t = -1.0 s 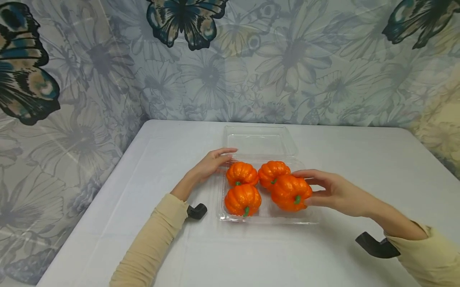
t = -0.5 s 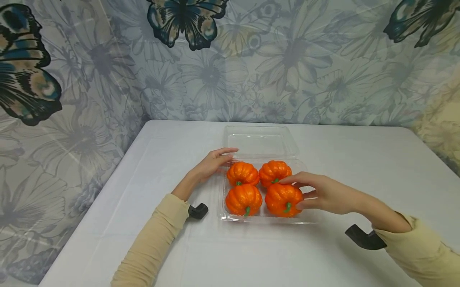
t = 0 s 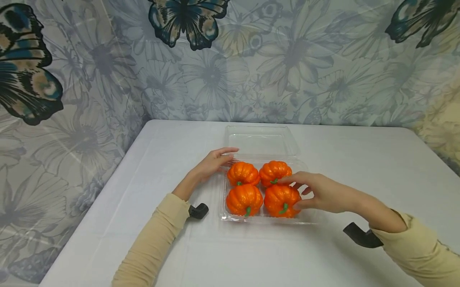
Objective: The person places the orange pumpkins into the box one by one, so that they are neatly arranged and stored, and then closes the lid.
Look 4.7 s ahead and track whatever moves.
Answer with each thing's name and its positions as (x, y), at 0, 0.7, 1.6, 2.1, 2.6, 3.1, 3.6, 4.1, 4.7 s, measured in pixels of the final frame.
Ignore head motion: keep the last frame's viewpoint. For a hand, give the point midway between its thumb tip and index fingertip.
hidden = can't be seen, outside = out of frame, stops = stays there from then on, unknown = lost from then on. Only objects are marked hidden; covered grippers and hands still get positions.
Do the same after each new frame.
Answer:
clear plastic clamshell box: (267, 183) (267, 183) (267, 174) (269, 175) (271, 185) (271, 188) (271, 189) (271, 175) (270, 168)
left hand: (241, 153) (231, 149) (233, 153) (231, 145) (236, 146) (237, 151) (236, 150) (228, 166) (232, 184)
right hand: (293, 197) (316, 145) (308, 153) (308, 157) unknown

